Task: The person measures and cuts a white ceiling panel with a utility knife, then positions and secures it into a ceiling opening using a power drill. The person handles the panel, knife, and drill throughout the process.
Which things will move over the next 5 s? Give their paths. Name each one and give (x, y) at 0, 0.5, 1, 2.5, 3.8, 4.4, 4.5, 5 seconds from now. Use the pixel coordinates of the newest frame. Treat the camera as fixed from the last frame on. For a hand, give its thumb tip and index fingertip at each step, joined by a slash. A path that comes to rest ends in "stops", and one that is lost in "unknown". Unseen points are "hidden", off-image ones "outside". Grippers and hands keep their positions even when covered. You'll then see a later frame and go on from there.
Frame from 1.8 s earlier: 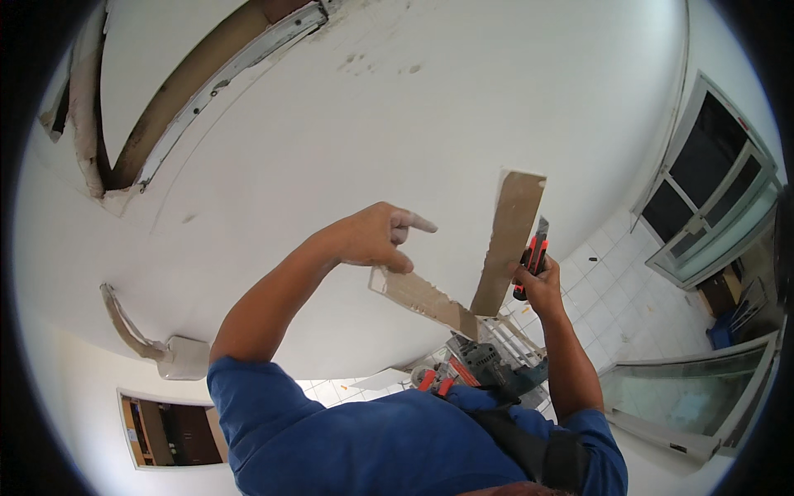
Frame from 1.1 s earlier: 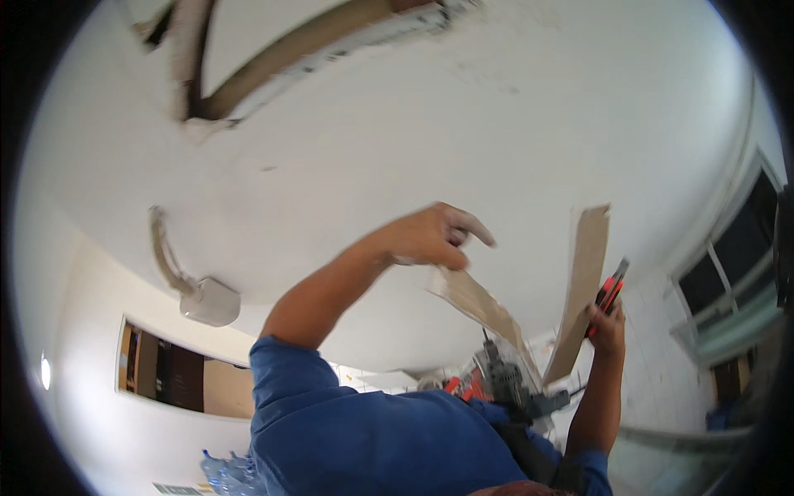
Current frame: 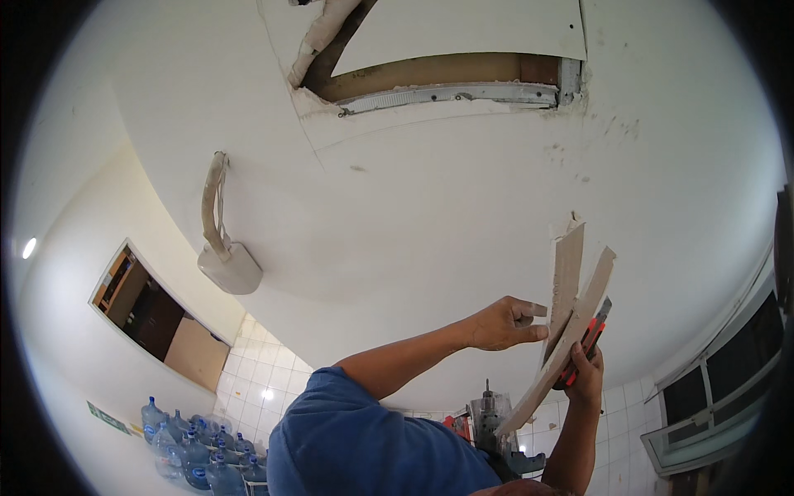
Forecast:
white drywall strip with brown backing: (562, 295) (555, 323) (507, 178) (459, 86) (447, 72) (459, 74) (461, 73) (449, 73)
white drywall strip with brown backing: (567, 345) (548, 351) (576, 344) (590, 336) (587, 335) stops
orange and black utility knife: (588, 341) (565, 336) (594, 337) (611, 336) (608, 338) (608, 343) stops
left hand: (543, 337)/(550, 314) (540, 358)/(550, 328) (489, 260)/(453, 221) (450, 112)/(426, 62) (442, 98)/(437, 70) (451, 98)/(450, 68) (457, 96)/(447, 62) (452, 95)/(421, 64)
right hand: (577, 342)/(570, 334) (558, 341)/(543, 332) (584, 340)/(575, 320) (598, 339)/(592, 323) (591, 340)/(589, 328) (593, 346)/(588, 335) stops

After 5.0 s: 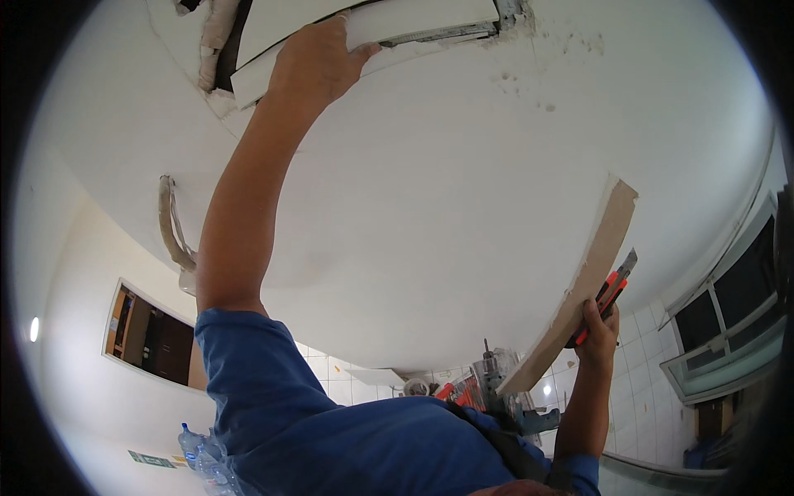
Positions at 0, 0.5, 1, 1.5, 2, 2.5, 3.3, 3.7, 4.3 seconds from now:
white drywall strip with brown backing: (367, 25) (378, 29) (337, 37) (316, 39) (303, 49) (289, 62) (264, 62) (242, 67) (240, 65)
left hand: (375, 47)/(336, 24) (388, 60)/(333, 34) (330, 85)/(276, 77) (335, 57)/(277, 59) (294, 105)/(294, 65) (290, 105)/(236, 100) (282, 74)/(231, 100) (266, 71)/(204, 89) (257, 74)/(200, 86)

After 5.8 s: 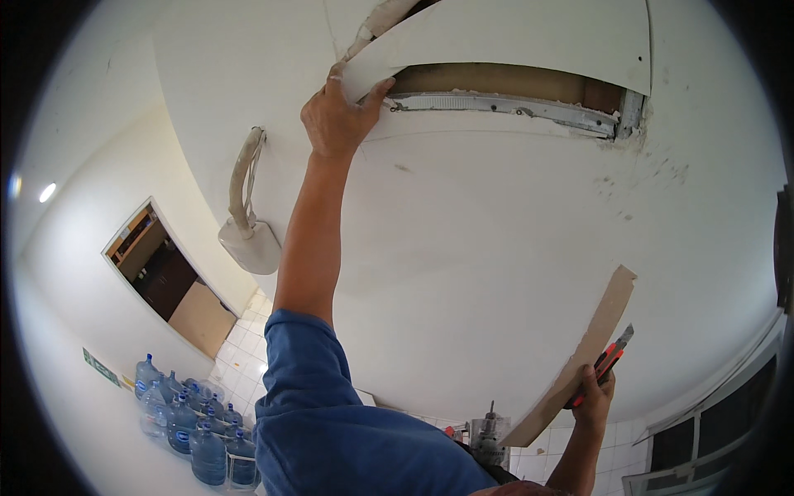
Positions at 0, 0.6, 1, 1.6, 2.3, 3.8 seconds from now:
left hand: (390, 83)/(341, 66) (387, 82)/(337, 67) (379, 98)/(318, 75) (356, 112)/(322, 83) (344, 80)/(334, 110) (386, 102)/(345, 85)

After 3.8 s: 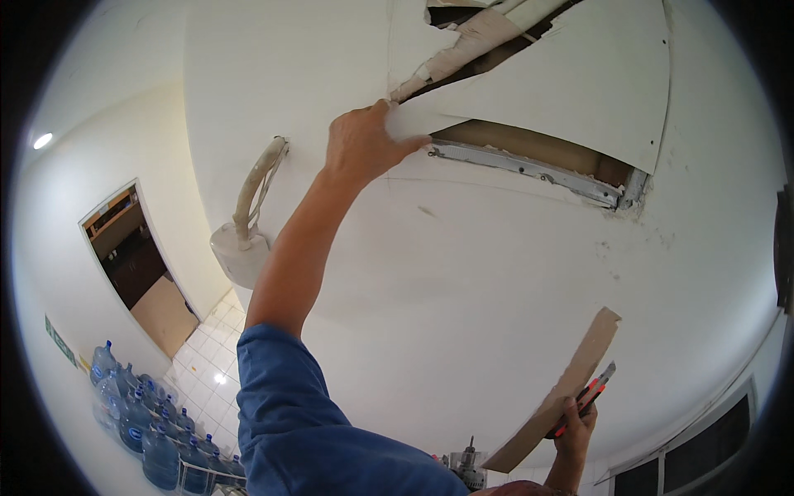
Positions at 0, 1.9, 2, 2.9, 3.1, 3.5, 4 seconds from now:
white drywall strip with brown backing: (428, 115) (417, 68) (419, 68) (424, 70) (425, 73) (428, 56) (414, 57)
white drywall strip with brown backing: (564, 393) (581, 394) (580, 395) (587, 394) stops
left hand: (426, 143)/(386, 115) (364, 143)/(323, 133) (367, 143)/(326, 134) (355, 144)/(318, 138) (360, 146)/(319, 136) (370, 128)/(334, 115) (353, 126)/(319, 115)

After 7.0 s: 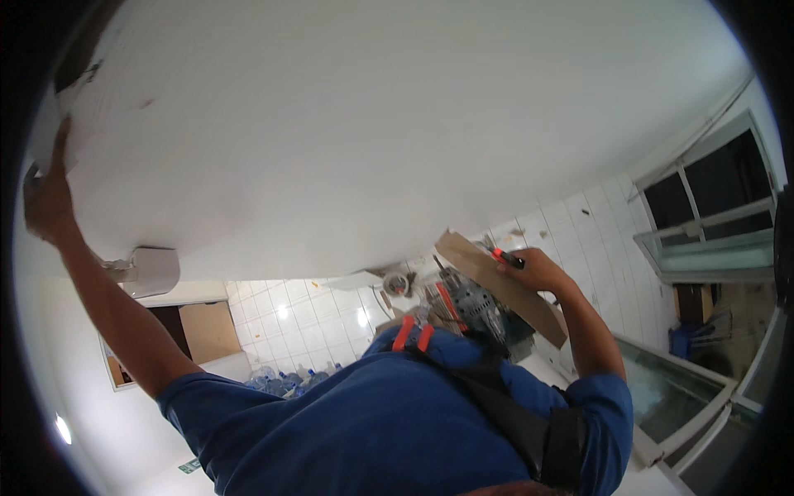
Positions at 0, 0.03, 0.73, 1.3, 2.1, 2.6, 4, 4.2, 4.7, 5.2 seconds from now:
white drywall strip with brown backing: hidden hidden hidden hidden (184, 92) (173, 40) (128, 16) (123, 21) (117, 29) (113, 35)
white drywall strip with brown backing: (502, 288) (501, 286) (459, 253) stops
orange and black utility knife: (506, 257) (506, 254) outside hidden outside outside outside outside outside outside
right hand: (501, 272)/(508, 268) (501, 270)/(508, 267) outside unknown

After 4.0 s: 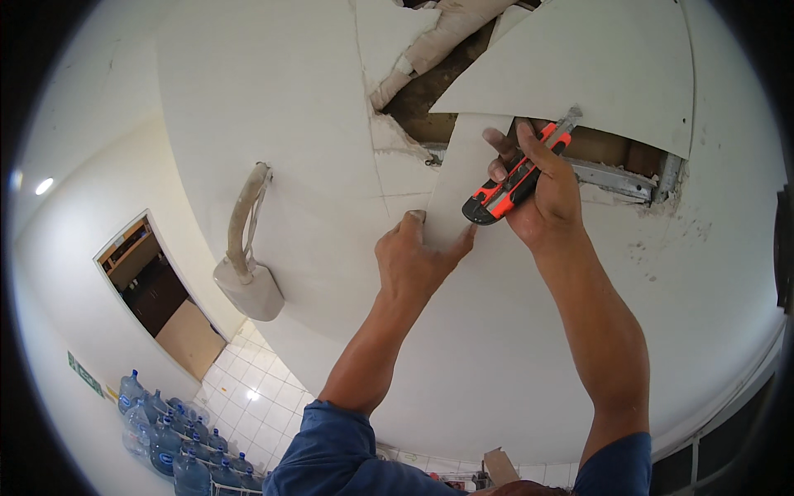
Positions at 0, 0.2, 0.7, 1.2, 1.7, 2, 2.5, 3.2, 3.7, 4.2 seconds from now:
white drywall strip with brown backing: (473, 149) (466, 146) (461, 148) (455, 147) (442, 158) (439, 159) (431, 144) (440, 77) stops
orange and black utility knife: (521, 171) (520, 168) (525, 167) (518, 172) (520, 163) (520, 162) (514, 170) (541, 184) (541, 182) (542, 190)
left hand: (463, 230)/(426, 224) (458, 223)/(419, 215) (450, 213)/(415, 203) (452, 204)/(407, 194) (431, 235)/(371, 202) (422, 241)/(373, 211) (432, 197)/(386, 167) (426, 141)/(374, 111) stops
right hand: (522, 125)/(523, 120) (521, 127)/(525, 128) (518, 129)/(530, 134) (508, 137)/(522, 144) (509, 129)/(515, 132) (509, 128)/(518, 129) (509, 134)/(521, 127) (530, 151)/(532, 120) (529, 150)/(530, 120) (532, 156)/(533, 123)

